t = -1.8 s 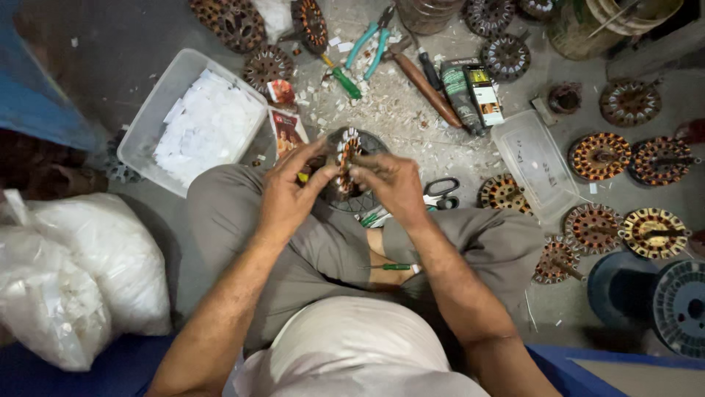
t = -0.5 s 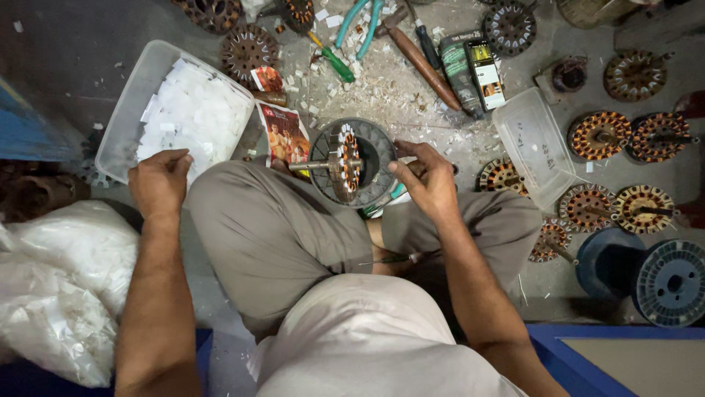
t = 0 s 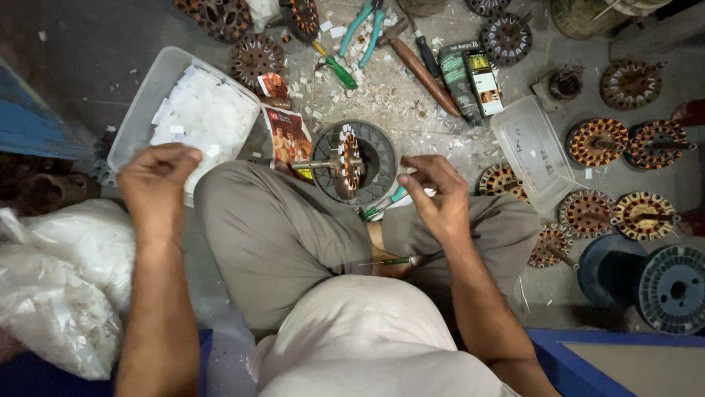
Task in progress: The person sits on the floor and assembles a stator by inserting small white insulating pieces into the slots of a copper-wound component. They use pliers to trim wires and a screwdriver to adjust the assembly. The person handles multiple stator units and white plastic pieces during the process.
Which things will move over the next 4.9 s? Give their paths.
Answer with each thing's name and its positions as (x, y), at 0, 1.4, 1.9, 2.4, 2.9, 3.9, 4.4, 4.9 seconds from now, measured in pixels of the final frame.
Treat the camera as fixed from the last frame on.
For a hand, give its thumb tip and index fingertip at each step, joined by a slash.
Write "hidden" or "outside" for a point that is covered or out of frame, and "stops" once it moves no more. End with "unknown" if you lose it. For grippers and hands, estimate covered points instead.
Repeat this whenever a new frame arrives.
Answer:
small white insulating piece: hidden (347, 180) (337, 169) (343, 167) (342, 169) hidden hidden hidden
left hand: (199, 152)/(190, 148) (340, 196)/(331, 183) (337, 190)/(326, 172) (335, 189)/(323, 170) (326, 176)/(327, 165) (326, 178)/(326, 165) (325, 177)/(322, 164) (321, 182)/(317, 170)
right hand: (402, 178)/(406, 160) (356, 188)/(358, 173) (350, 179)/(340, 166) (349, 179)/(349, 157) (354, 173)/(349, 164) (349, 174)/(348, 167) (344, 174)/(341, 164) (342, 176)/(339, 164)

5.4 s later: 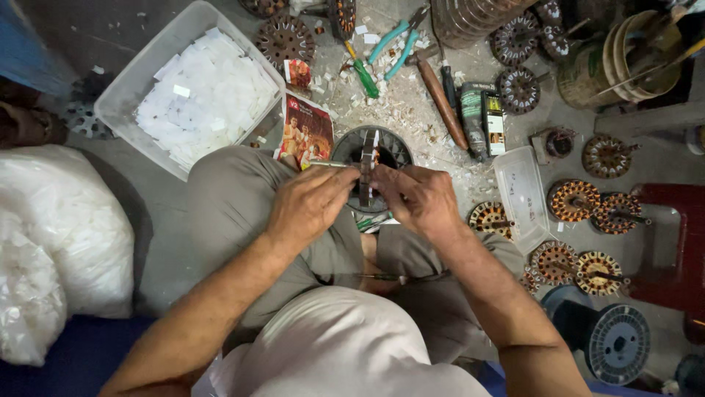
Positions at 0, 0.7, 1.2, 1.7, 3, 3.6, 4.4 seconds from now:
small white insulating piece: hidden hidden hidden (182, 137) (377, 267) (387, 201) (377, 179)
left hand: (348, 189)/(354, 170) (243, 140)/(238, 113) (245, 138)/(211, 131) (215, 123)/(210, 114) (372, 261)/(366, 258) (376, 221)/(389, 143) (368, 220)/(376, 124)
right hand: (381, 184)/(379, 171) (419, 219)/(420, 211) (413, 220)/(413, 212) (412, 228)/(413, 219) (384, 280)/(386, 263) (394, 212)/(397, 200) (388, 191)/(384, 177)

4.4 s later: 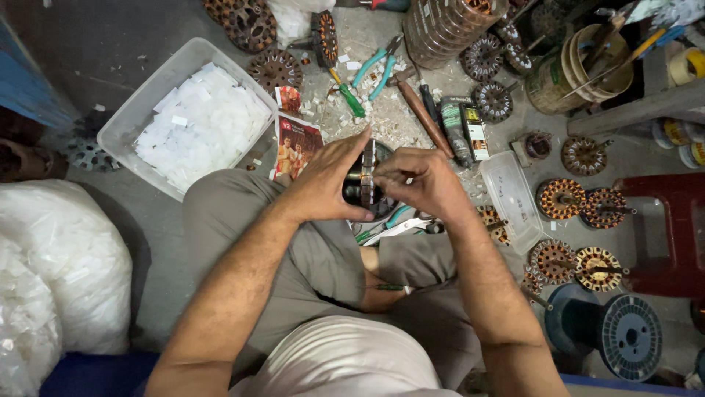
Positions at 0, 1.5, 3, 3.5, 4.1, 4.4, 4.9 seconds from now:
small white insulating piece: hidden hidden hidden hidden (192, 150) (371, 236) (390, 269)
left hand: (367, 220)/(366, 126) (356, 184)/(356, 172) (340, 193)/(339, 171) (231, 160)/(228, 147) (223, 138)/(218, 132) (363, 249)/(358, 242) (385, 276)/(384, 264)
right hand: (383, 186)/(378, 173) (375, 185)/(375, 174) (389, 207)/(390, 189) (408, 238)/(409, 225) (410, 241)/(410, 228) (392, 255)/(390, 235) (397, 275)/(399, 270)

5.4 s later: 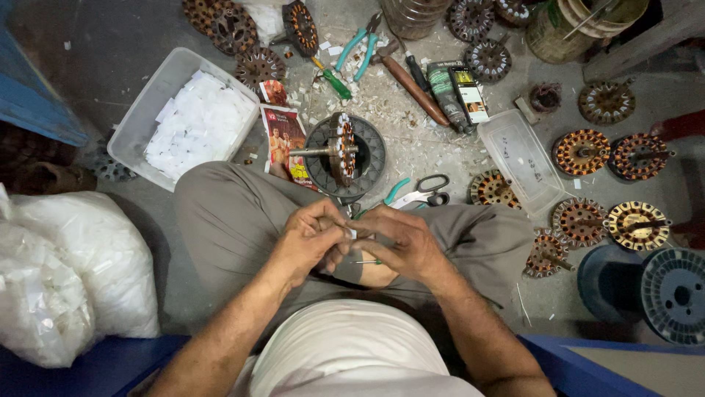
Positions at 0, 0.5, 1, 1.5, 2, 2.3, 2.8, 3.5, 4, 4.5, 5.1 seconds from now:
small white insulating piece: (352, 234) (341, 163) hidden hidden hidden hidden (334, 151) (336, 152) (333, 152) hidden hidden
left hand: (346, 231)/(344, 228) (346, 177)/(326, 169) (334, 163)/(319, 157) (333, 169)/(321, 158) (333, 171)/(321, 157) (333, 172)/(323, 158) (332, 172)/(322, 154) (332, 174)/(322, 153) (326, 170)/(319, 147) (317, 160)/(318, 145) (315, 161)/(313, 153)
right hand: (359, 246)/(352, 224) (347, 170)/(348, 158) (341, 158)/(337, 148) (339, 160)/(338, 150) (334, 160)/(331, 149) (340, 157)/(343, 149) (336, 161)/(337, 134) (343, 153)/(341, 148) (340, 156)/(339, 146) (335, 158)/(331, 148) (330, 157)/(329, 150)

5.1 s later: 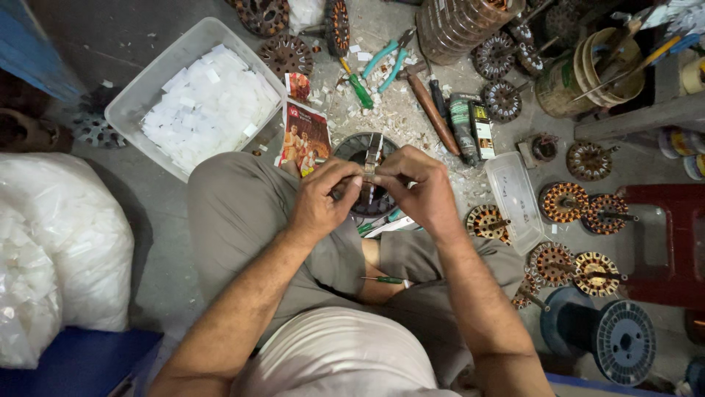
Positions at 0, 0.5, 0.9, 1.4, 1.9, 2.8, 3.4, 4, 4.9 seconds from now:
small white insulating piece: hidden hidden hidden hidden hidden (379, 235) (376, 263) (390, 212) (381, 187)
left hand: (359, 180)/(358, 171) (370, 194)/(362, 173) (375, 195)/(366, 172) (238, 126)/(232, 108) (229, 136)/(223, 132) (367, 241)/(368, 232) (371, 260)/(370, 256) (376, 213)/(358, 193) (373, 196)/(361, 172)
right hand: (376, 179)/(378, 172) (379, 187)/(378, 173) (379, 188)/(382, 171) (421, 227)/(424, 216) (416, 227)/(417, 216) (387, 248)/(390, 229) (380, 269)/(385, 260) (393, 223)/(398, 210) (381, 180)/(381, 170)

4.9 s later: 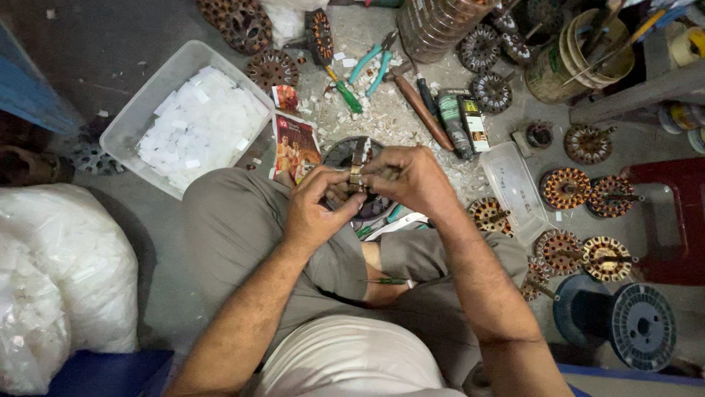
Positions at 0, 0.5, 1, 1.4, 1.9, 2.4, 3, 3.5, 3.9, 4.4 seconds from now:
small white insulating piece: (369, 189) (364, 176) hidden hidden hidden hidden hidden hidden hidden hidden
small white insulating piece: hidden hidden hidden hidden hidden hidden hidden (216, 171) (361, 233) (381, 229)
left hand: (361, 199)/(348, 175) (354, 191)/(345, 170) (345, 180)/(346, 168) (344, 182)/(343, 172) (340, 185)/(342, 171) (217, 130)/(214, 117) (222, 152)/(210, 142) (243, 154)/(243, 147) (351, 238)/(352, 221) (223, 148)/(196, 116)
right hand: (368, 182)/(367, 171) (374, 185)/(373, 160) (363, 182)/(362, 172) (361, 181)/(361, 173) (364, 185)/(362, 178) (406, 213)/(408, 200) (404, 230)/(403, 218) (397, 232)/(398, 221) (364, 243)/(363, 231) (388, 236)/(387, 224)

